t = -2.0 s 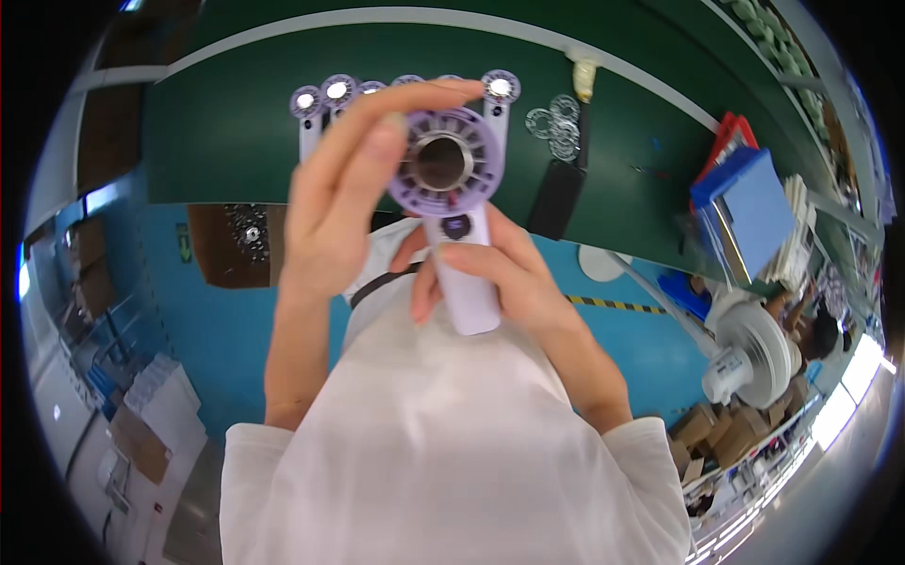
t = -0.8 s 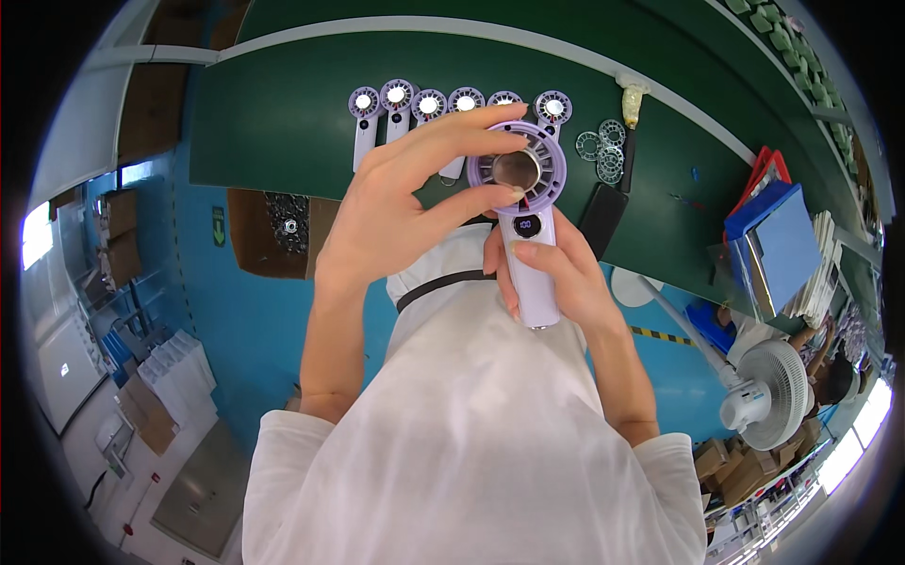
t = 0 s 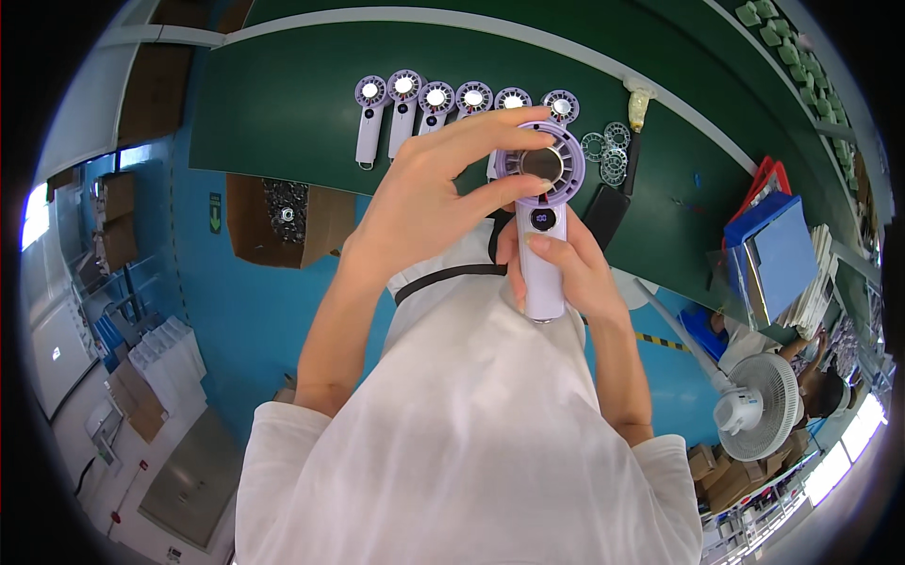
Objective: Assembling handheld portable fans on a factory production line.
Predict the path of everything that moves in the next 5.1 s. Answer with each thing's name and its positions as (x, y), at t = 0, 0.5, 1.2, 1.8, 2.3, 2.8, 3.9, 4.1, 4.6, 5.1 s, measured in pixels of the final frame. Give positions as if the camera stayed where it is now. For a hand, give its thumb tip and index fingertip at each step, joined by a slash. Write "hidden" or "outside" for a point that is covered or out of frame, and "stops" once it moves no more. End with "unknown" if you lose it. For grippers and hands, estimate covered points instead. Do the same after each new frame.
lavender handheld fan: (542, 212) (591, 198) (601, 192) (543, 154) (517, 148) (521, 143) (506, 135) stops
lavender handheld fan: (403, 110) (403, 110) (403, 110) (403, 110) (403, 110) (403, 110) (386, 109) stops
lavender handheld fan: (433, 120) (433, 120) (433, 120) (421, 119) (413, 130) (421, 142) (423, 139) (424, 140) (418, 139) (413, 139)
lavender handheld fan: (470, 117) (470, 117) (464, 123) (451, 123) (445, 130) stops
lavender handheld fan: (509, 110) (509, 110) (506, 132) (484, 132) (479, 128) stops
left hand: (525, 184)/(541, 140) (481, 123)/(477, 107) (514, 127)/(514, 88) (495, 128)/(500, 89) (487, 134)/(481, 92) (368, 162)/(361, 134) (384, 173)/(385, 141) (392, 169)/(395, 139) stops
right hand: (530, 238)/(507, 203) (587, 208)/(559, 183) (597, 197)/(586, 182) (538, 159)/(530, 146) (512, 151)/(507, 142) (502, 144)/(527, 146) (415, 188)/(420, 162) (411, 193)/(420, 162) (424, 168)/(443, 146) (414, 170)/(446, 144)

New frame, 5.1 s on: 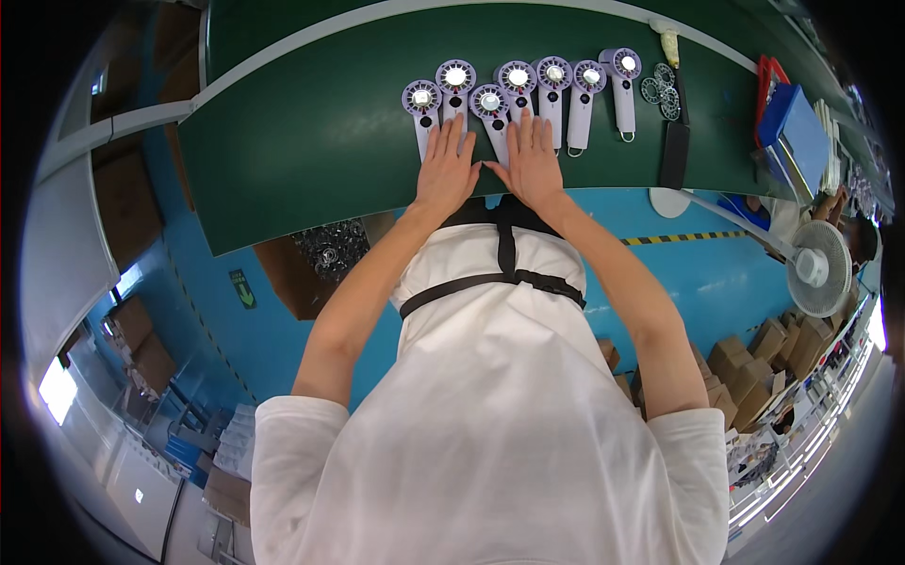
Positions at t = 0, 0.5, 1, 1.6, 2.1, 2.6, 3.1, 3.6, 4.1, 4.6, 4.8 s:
lavender handheld fan: (426, 123) (426, 123) (426, 123) (391, 141) (406, 132) (386, 147) (414, 188) (403, 202) (423, 205) (438, 216) (437, 217)
round chrome fan grille: hidden hidden hidden (650, 100) (641, 112) (587, 147) (521, 171) (504, 198) (477, 184) (462, 190) (466, 182)
left hand: (477, 164)/(471, 132) (467, 162)/(459, 134) (474, 157)/(465, 134) (411, 157)/(381, 158) (420, 130)/(400, 126) (403, 142)/(388, 138) (449, 183)/(424, 171) (436, 194)/(414, 180) (472, 220)/(435, 181) (486, 225)/(448, 191) (483, 222)/(449, 196)
right hand: (492, 159)/(516, 124) (515, 137)/(539, 112) (521, 148)/(538, 117) (655, 104)/(659, 95) (645, 115)/(644, 113) (605, 159)/(595, 150) (534, 177)/(537, 160) (491, 183)/(479, 171) (465, 163)/(466, 142) (447, 172)/(449, 156) (455, 165)/(456, 151)

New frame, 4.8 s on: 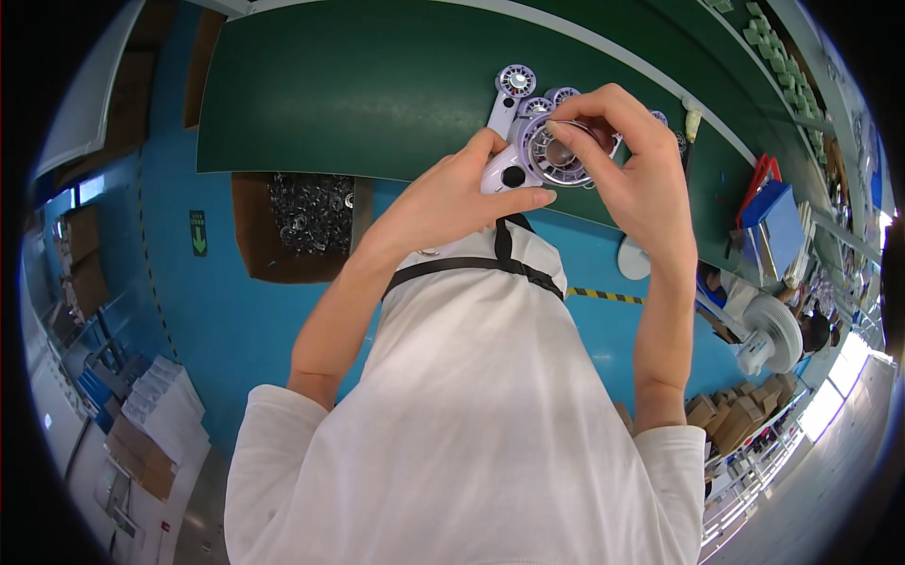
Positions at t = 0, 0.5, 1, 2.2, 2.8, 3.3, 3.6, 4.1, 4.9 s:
lavender handheld fan: (515, 175) (517, 168) (527, 164) (435, 123) (437, 123) (436, 122) (438, 122) (436, 123) (414, 125)
round chrome fan grille: (563, 151) (564, 153) (559, 161) (442, 99) (447, 101) (446, 100) (446, 99) (446, 101) (420, 97)
tape-wrapped mallet with black handle: (690, 133) (690, 133) (690, 133) (481, 104) (463, 98) (465, 102) (474, 100) (477, 105) (562, 120)
left hand: (547, 197)/(510, 169) (536, 158)/(514, 168) (511, 164)/(500, 166) (438, 107)/(439, 124) (443, 109)/(441, 126) (443, 110)/(441, 126) (443, 112)/(442, 127) (445, 112)/(441, 125) (412, 112)/(409, 123)
right hand: (560, 133)/(565, 123) (556, 134)/(568, 108) (550, 190)/(554, 121) (513, 140)/(513, 124) (503, 129)/(501, 111) (502, 139)/(502, 119) (509, 143)/(512, 125) (512, 150)/(518, 132) (557, 177)/(566, 169)

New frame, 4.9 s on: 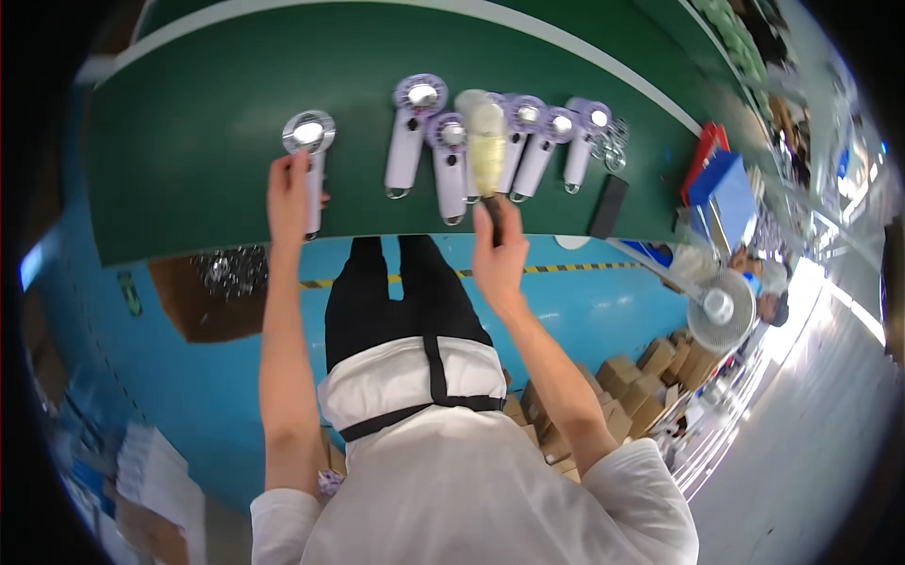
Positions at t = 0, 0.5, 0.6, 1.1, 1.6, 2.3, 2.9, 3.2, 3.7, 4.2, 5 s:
lavender handheld fan: (308, 165) (281, 138) stops
lavender handheld fan: (410, 129) (410, 129) (410, 129) (415, 120) (426, 173) (656, 325) (688, 344) (678, 354) (679, 366) stops
round chrome fan grille: (308, 133) (282, 106) stops
round chrome fan grille: (610, 151) (610, 151) (610, 151) (607, 150) (629, 224) (740, 374) (742, 321) (734, 330) (743, 387) (737, 385) (745, 387)
tape-wrapped mallet with black handle: (488, 169) (670, 163) (663, 156) (685, 177) stops
left hand: (303, 150)/(304, 158) (292, 150)/(272, 145) (326, 156)/(307, 144) (409, 119)/(380, 104) (418, 148)/(384, 135) (615, 274)/(570, 239) (648, 283)/(598, 250) (640, 289)/(600, 259) (642, 308)/(615, 267) (635, 314)/(612, 276) (642, 312)/(614, 277)
right hand: (484, 208)/(493, 193) (652, 180)/(661, 181) (643, 167)/(654, 165) (594, 144)/(593, 128) (608, 207)/(610, 181) (672, 264)/(699, 235) (715, 255)/(723, 232) (710, 270)/(719, 249) (662, 300)/(694, 238) (653, 298)/(688, 241) (661, 302)/(692, 247)

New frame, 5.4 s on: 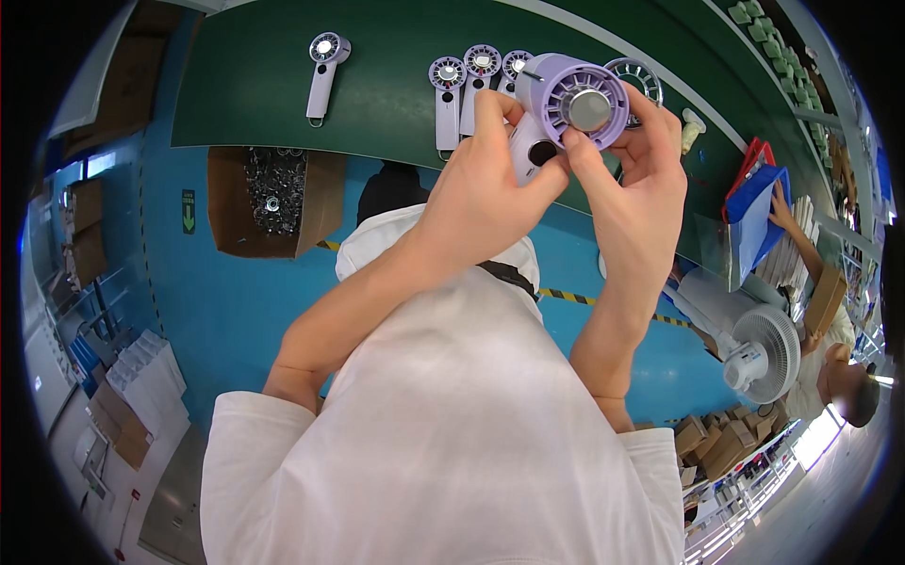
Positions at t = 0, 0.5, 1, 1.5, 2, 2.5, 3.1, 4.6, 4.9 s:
lavender handheld fan: (544, 148) (537, 140) (531, 141) (537, 141) (505, 135) (501, 127) (524, 150) (364, 119) (391, 124)
round chrome fan grille: (629, 92) (636, 84) (619, 85) (639, 84) (661, 101) (630, 127) (573, 114) (366, 91) (393, 102)
left hand: (563, 162)/(519, 123) (565, 154)/(519, 125) (553, 150)/(508, 126) (559, 156)/(510, 123) (539, 139)/(494, 119) (533, 125)/(493, 113) (555, 167)/(513, 131) (356, 99)/(369, 116) (383, 109)/(390, 118)
right hand: (569, 136)/(608, 85) (585, 110)/(599, 82) (571, 106)/(589, 86) (555, 120)/(597, 86) (635, 123)/(666, 86) (656, 127)/(655, 116) (591, 117)/(611, 105) (658, 161)/(673, 171) (658, 141)/(654, 151)

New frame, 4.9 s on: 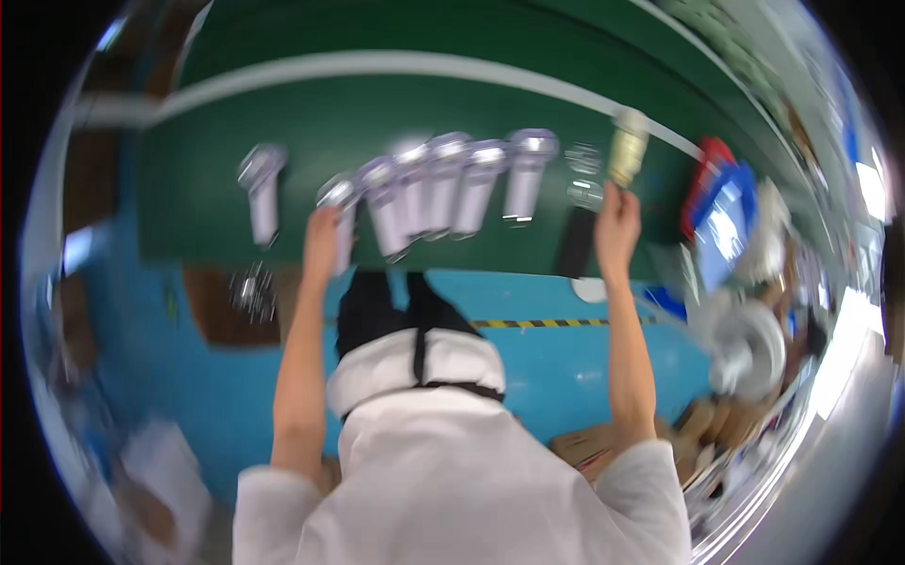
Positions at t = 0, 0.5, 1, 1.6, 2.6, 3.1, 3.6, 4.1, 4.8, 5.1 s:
lavender handheld fan: (338, 219) (338, 212) (337, 215) (333, 218) (342, 218) (294, 194) (274, 177) (268, 184) stops
round chrome fan grille: (335, 195) (341, 190) (341, 193) (335, 197) (337, 195) (295, 169) (270, 153) (262, 154) stops
tape-wrapped mallet with black handle: (625, 161) (379, 184) (391, 183) (410, 190) (378, 237) (419, 220) (566, 226) (624, 231) (610, 213) (610, 208)
left hand: (327, 206)/(336, 211) (351, 196)/(355, 203) (355, 196)/(356, 204) (348, 202)/(349, 208) (328, 214)/(331, 208) (310, 188)/(293, 181) (285, 171)/(263, 167) (316, 199)/(295, 190) (335, 203)/(313, 187) (331, 204)/(312, 187)
right hand: (607, 186)/(604, 193) (395, 216)/(397, 196) (406, 210)/(408, 193) (414, 226)/(420, 209) (391, 267)/(396, 254) (418, 256)/(431, 247) (545, 253)/(551, 251) (608, 252)/(612, 251) (594, 237)/(604, 235) (592, 234)/(606, 232)

